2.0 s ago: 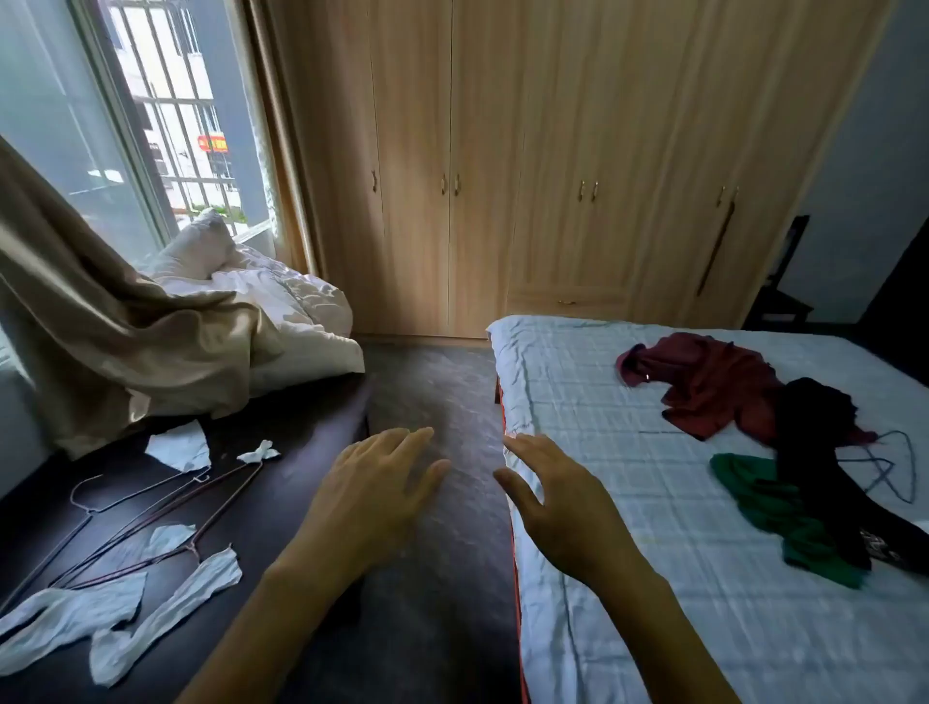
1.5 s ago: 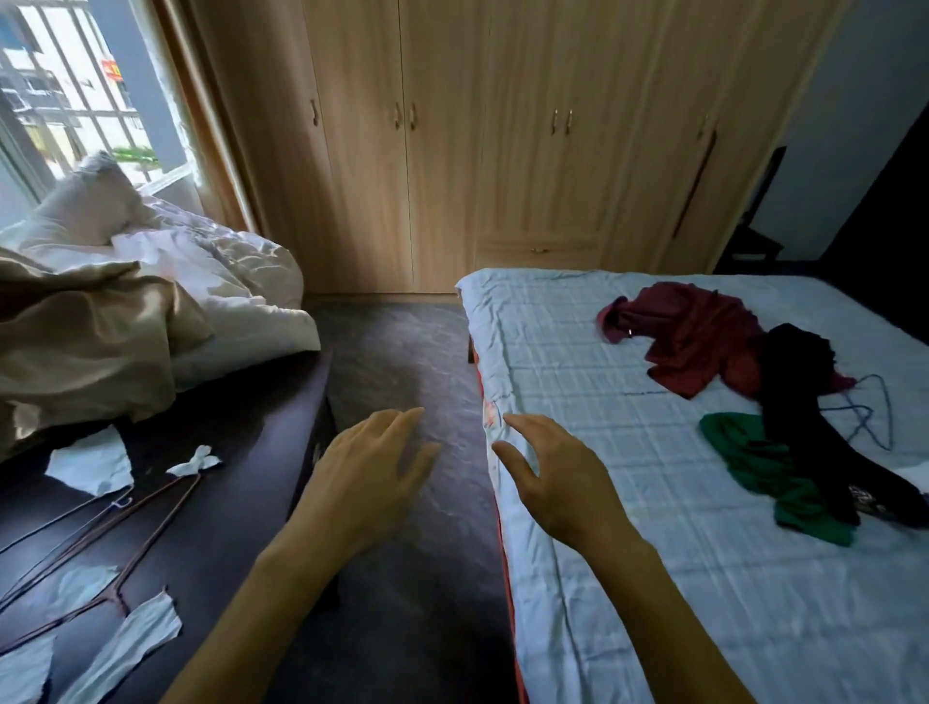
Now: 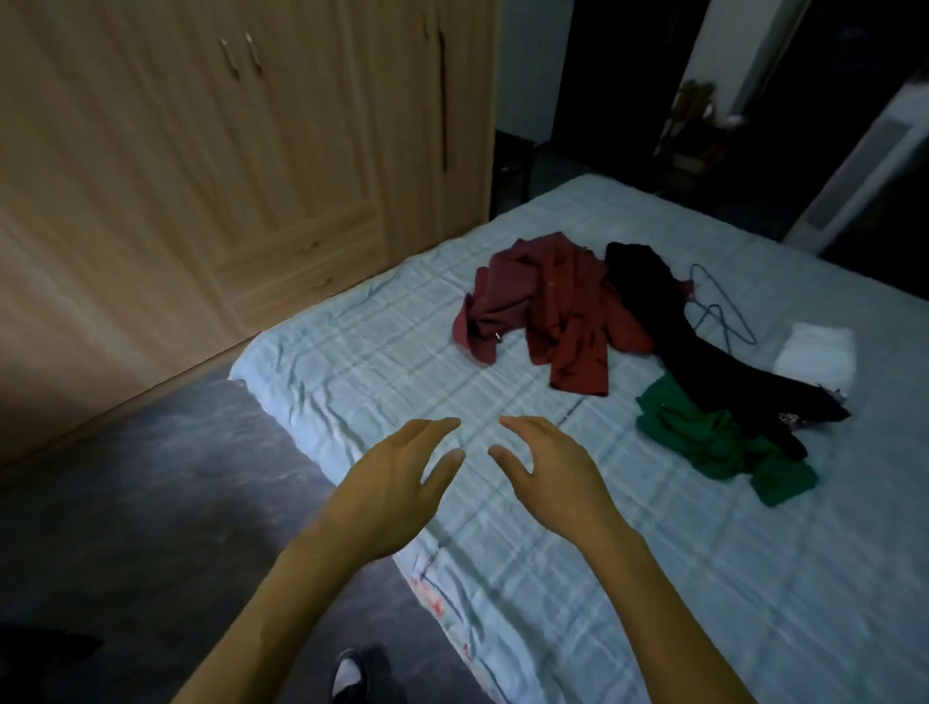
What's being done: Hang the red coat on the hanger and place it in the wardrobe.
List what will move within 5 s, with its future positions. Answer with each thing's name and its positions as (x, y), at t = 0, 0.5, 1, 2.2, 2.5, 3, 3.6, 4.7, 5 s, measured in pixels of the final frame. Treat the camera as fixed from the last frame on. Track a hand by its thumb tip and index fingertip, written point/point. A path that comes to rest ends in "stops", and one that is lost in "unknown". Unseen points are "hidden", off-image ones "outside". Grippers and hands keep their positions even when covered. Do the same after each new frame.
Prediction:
red coat with black dashes: (578, 308) (578, 308) (578, 308) (578, 308) (578, 308) (578, 308) (576, 300) (543, 343) (540, 351)
purple wire hanger: (713, 325) (713, 325) (713, 325) (713, 325) (713, 325) (709, 334) (732, 307) (656, 442) (638, 467)
black pants: (697, 356) (697, 356) (697, 356) (697, 356) (697, 356) (697, 356) (677, 314) (610, 389) (613, 403)
left hand: (464, 449)/(464, 409) (415, 311)/(443, 297) (521, 275)/(542, 266) (619, 341)/(632, 309) (616, 359)/(631, 329) (614, 362)/(633, 328) (609, 320)/(628, 315) (527, 369)/(544, 363) (554, 351)/(569, 342)
right hand: (491, 444)/(499, 413) (457, 351)/(479, 337) (550, 306)/(570, 298) (649, 321)/(654, 323) (671, 322)/(675, 327) (692, 325)/(693, 324) (710, 280)/(712, 285) (640, 364)/(636, 380) (596, 344)/(593, 359)

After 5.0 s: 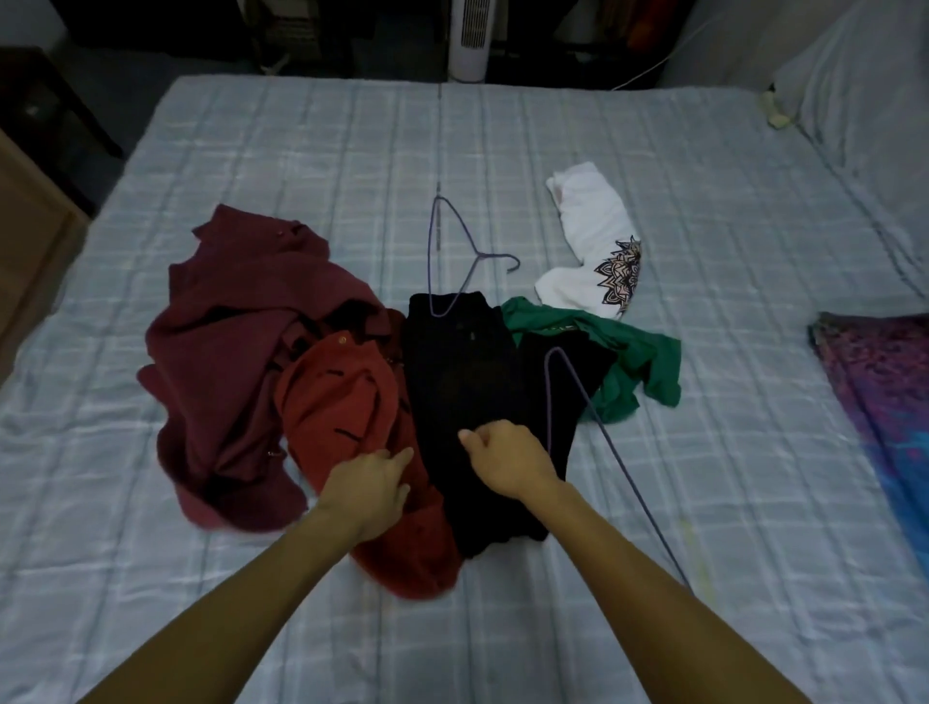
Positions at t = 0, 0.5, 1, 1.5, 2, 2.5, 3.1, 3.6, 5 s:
red coat with black dashes: (366, 443) (370, 454) (370, 454) (369, 457) (358, 424) (361, 638) (318, 616) stops
purple wire hanger: (456, 257) (456, 257) (438, 259) (353, 287) (373, 251) (403, 281) (257, 454) (194, 438) (313, 396)
left hand: (410, 478)/(414, 435) (399, 349)/(399, 322) (371, 353)/(356, 338) (350, 412)/(341, 405) (217, 340)/(225, 339) outside/(321, 688) (319, 498)/(348, 534) (256, 486)/(248, 526) (216, 467)/(223, 488)
right hand: (465, 430)/(488, 468) (417, 308)/(432, 312) (419, 313)/(434, 313) (388, 367)/(382, 370) (416, 365)/(420, 363) (493, 481)/(472, 454) (433, 623)/(408, 631) (336, 554)/(323, 556) (322, 304)/(298, 339)

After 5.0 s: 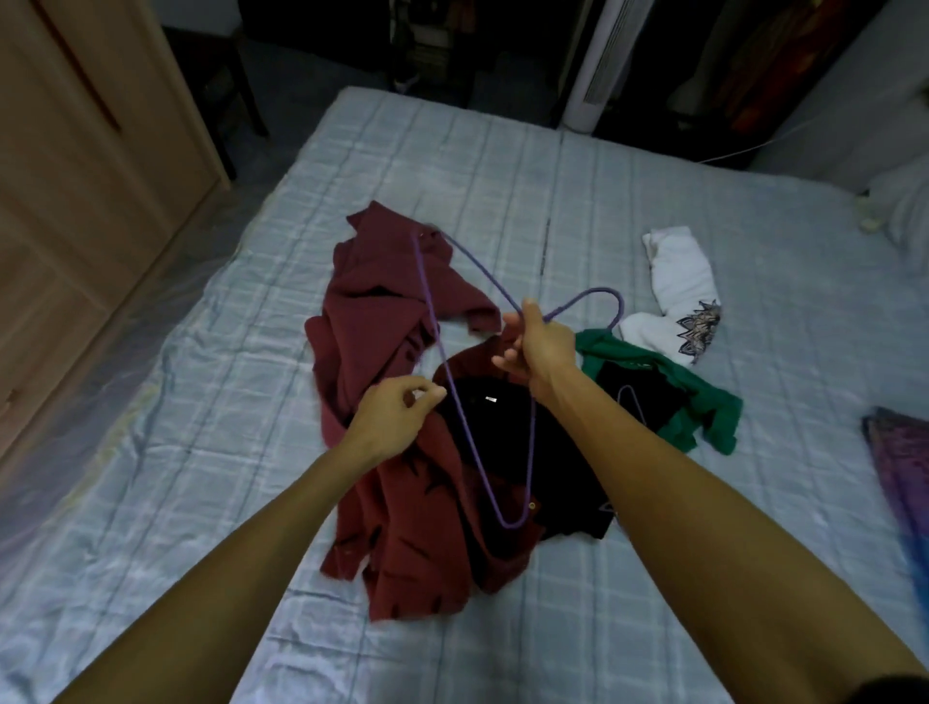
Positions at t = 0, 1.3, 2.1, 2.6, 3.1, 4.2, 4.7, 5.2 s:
red coat with black dashes: (421, 508) (543, 500) (569, 437) (651, 443) (687, 496) (651, 464) (548, 536) (563, 537)
purple wire hanger: (486, 363) (652, 280) outside outside outside outside (836, 447) (789, 526)
left hand: (444, 390)/(444, 405) (673, 336)/(667, 280) (857, 122)/outside (582, 157)/(582, 165) (730, 124)/(676, 181) (546, 237)/(578, 242) (582, 268)/(601, 265) (598, 262)/(605, 269)
right hand: (527, 301)/(502, 321) (634, 247)/(628, 289) unknown

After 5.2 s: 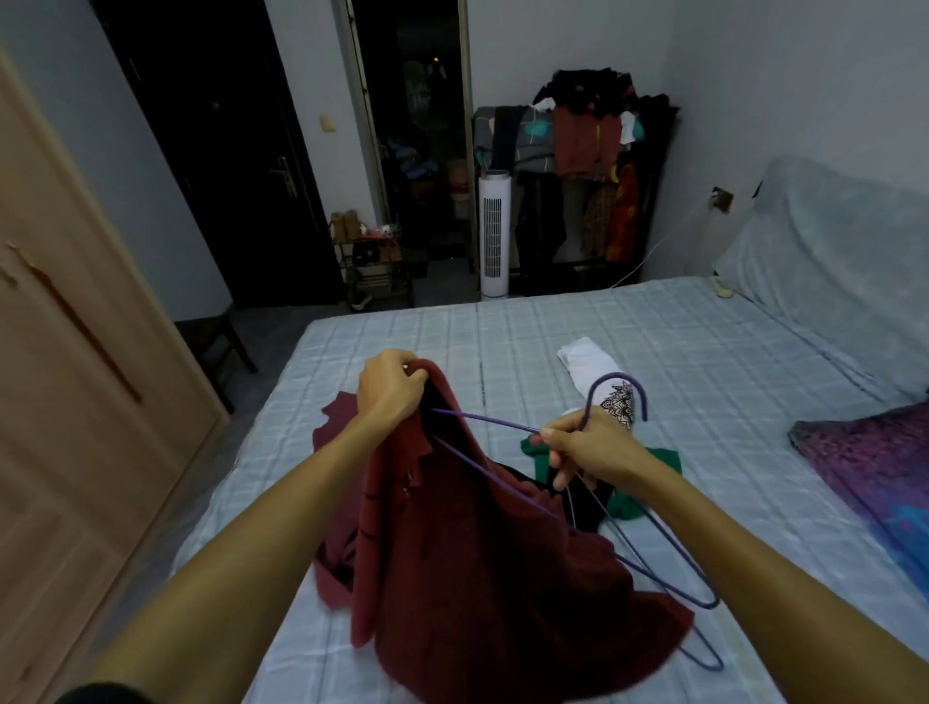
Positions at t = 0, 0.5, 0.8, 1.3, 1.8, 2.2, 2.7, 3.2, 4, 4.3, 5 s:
red coat with black dashes: (479, 566) (482, 540) (502, 543) (507, 510) (455, 518) (458, 523) (468, 465) (448, 419) (449, 384) (462, 395) (487, 384)
purple wire hanger: (559, 479) (557, 459) (535, 455) (526, 415) (517, 379) (528, 370) (451, 335) (427, 313) (442, 253) (456, 258) (471, 240)
left hand: (417, 372)/(426, 375) (408, 352)/(418, 348) (470, 363)/(483, 356) (502, 371)/(487, 354) (467, 362)/(461, 350) (475, 357)/(469, 345) (392, 326)/(384, 319) (355, 312)/(343, 297) (381, 237)/(370, 222) (374, 183)/(384, 187) (398, 218)/(399, 213)
right hand: (543, 431)/(532, 446) (548, 410)/(537, 425) (517, 401)/(509, 425) (519, 359)/(509, 382) (559, 407)/(544, 404) (524, 495)/(522, 470) (600, 367)/(600, 369) (576, 214)/(566, 220) (530, 210)/(535, 209) (545, 228)/(542, 228) (561, 193)/(557, 187)

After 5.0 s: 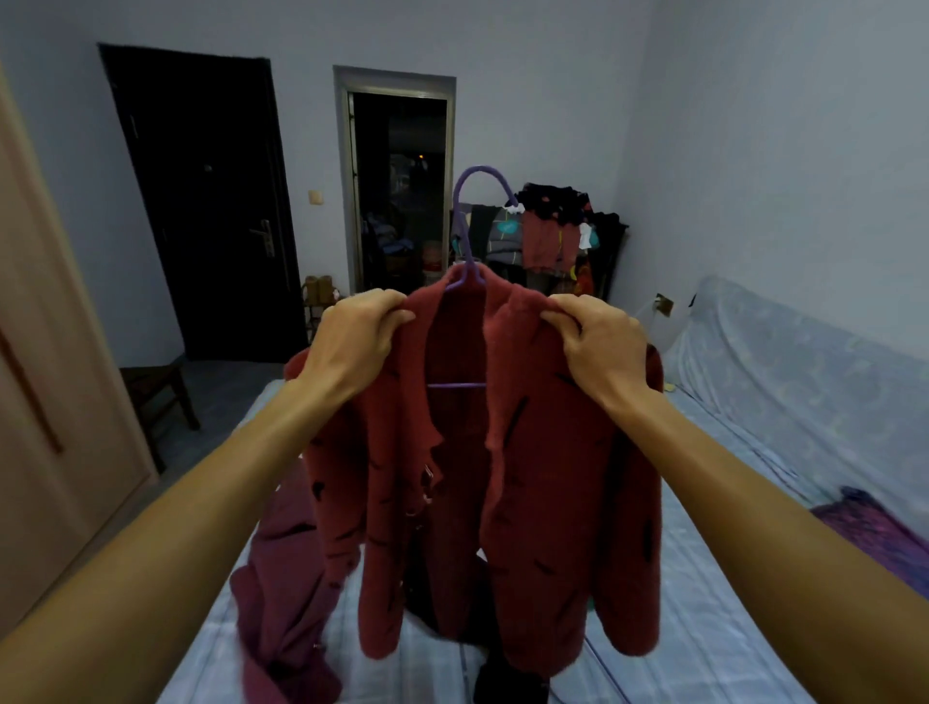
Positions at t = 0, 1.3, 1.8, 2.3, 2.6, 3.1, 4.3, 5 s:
red coat with black dashes: (472, 464) (466, 476) (465, 493) (472, 484) (455, 478) (463, 480) outside hidden
purple wire hanger: (467, 334) (470, 351) (487, 361) (466, 344) (471, 340) (465, 330) outside hidden
left hand: (407, 310)/(407, 305) (391, 277)/(397, 270) (444, 286)/(450, 303) (416, 308)/(420, 301) (417, 306)/(421, 298) (377, 309)/(385, 297) outside unknown
right hand: (547, 305)/(542, 298) (533, 327)/(527, 325) (551, 332)/(539, 330) (564, 320)/(575, 353) (530, 338)/(526, 303) (534, 304)/(529, 302) outside unknown

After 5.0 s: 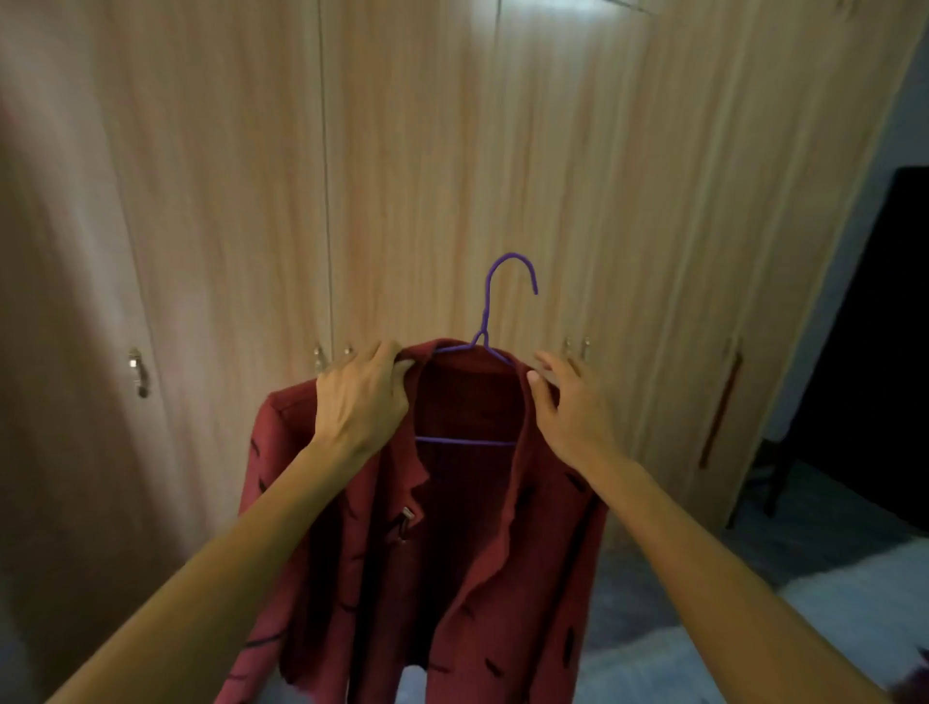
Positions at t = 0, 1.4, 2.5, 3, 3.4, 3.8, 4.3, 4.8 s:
red coat with black dashes: (428, 523) (282, 423) (300, 413) (323, 471) (346, 476) (355, 460) (320, 483) (318, 413)
purple wire hanger: (476, 388) (299, 377) (315, 382) (340, 415) (369, 415) (387, 399) (359, 406) (332, 362)
wooden wardrobe door: (411, 276) (411, 276) (376, 305) (430, 327) (446, 333) (480, 341) (489, 351) (489, 351)
left hand: (404, 358)/(395, 363) (259, 372)/(252, 381) (278, 384)/(273, 394) (299, 414)/(294, 426) (329, 410)/(322, 424) (346, 391)/(339, 400) (319, 405)/(312, 410) (291, 356)/(285, 368)
right hand: (534, 371)/(534, 358) (347, 368)/(350, 377) (363, 377)/(372, 387) (425, 412)/(437, 419) (431, 405)/(475, 376) (478, 412)/(518, 391) (417, 383)/(422, 384) (334, 330)/(337, 334)

